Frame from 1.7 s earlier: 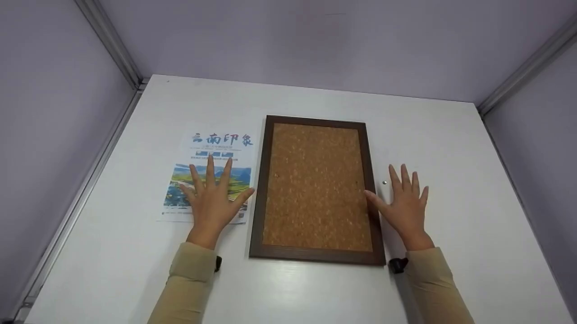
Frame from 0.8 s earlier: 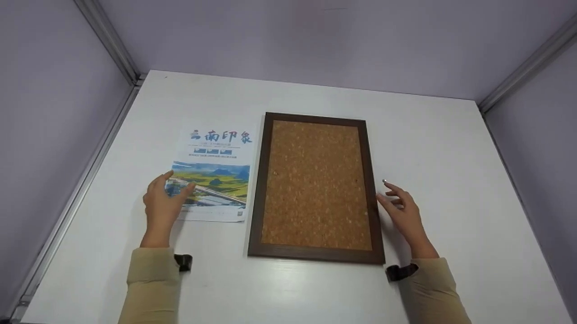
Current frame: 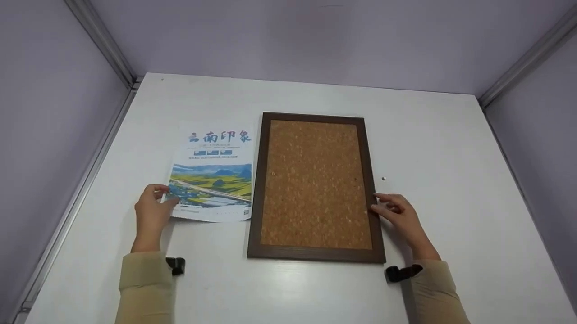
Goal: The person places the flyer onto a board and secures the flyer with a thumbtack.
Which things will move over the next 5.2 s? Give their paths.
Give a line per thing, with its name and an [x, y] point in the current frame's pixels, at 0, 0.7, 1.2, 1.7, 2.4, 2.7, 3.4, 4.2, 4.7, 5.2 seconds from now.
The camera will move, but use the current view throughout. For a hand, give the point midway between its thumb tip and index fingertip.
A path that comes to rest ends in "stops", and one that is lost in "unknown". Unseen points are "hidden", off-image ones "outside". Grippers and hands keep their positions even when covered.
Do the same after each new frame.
colorful landscape flyer: [211, 169] [207, 167] [205, 158] [205, 159] [203, 157] [203, 160] stops
right hand: [374, 198] [373, 202] [372, 202] [346, 186] [310, 170] [306, 169] [288, 169] [275, 173] [274, 166] [273, 166]

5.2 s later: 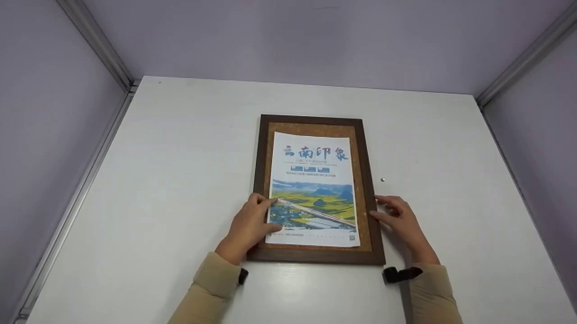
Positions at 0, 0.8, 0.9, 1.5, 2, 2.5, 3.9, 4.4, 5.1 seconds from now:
left hand: [281, 210] [274, 182] [275, 182] [278, 187] stops
right hand: [372, 203] [372, 202] [372, 202] [372, 203] [378, 194] [388, 181] [381, 179] [380, 178] [382, 173]

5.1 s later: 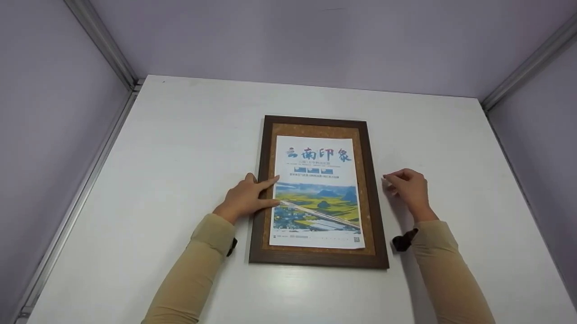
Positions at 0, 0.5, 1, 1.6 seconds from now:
small silver thumbtack: [384, 176] [381, 169] [378, 156] [355, 147]
right hand: [385, 176] [381, 167] [378, 156] [354, 148]

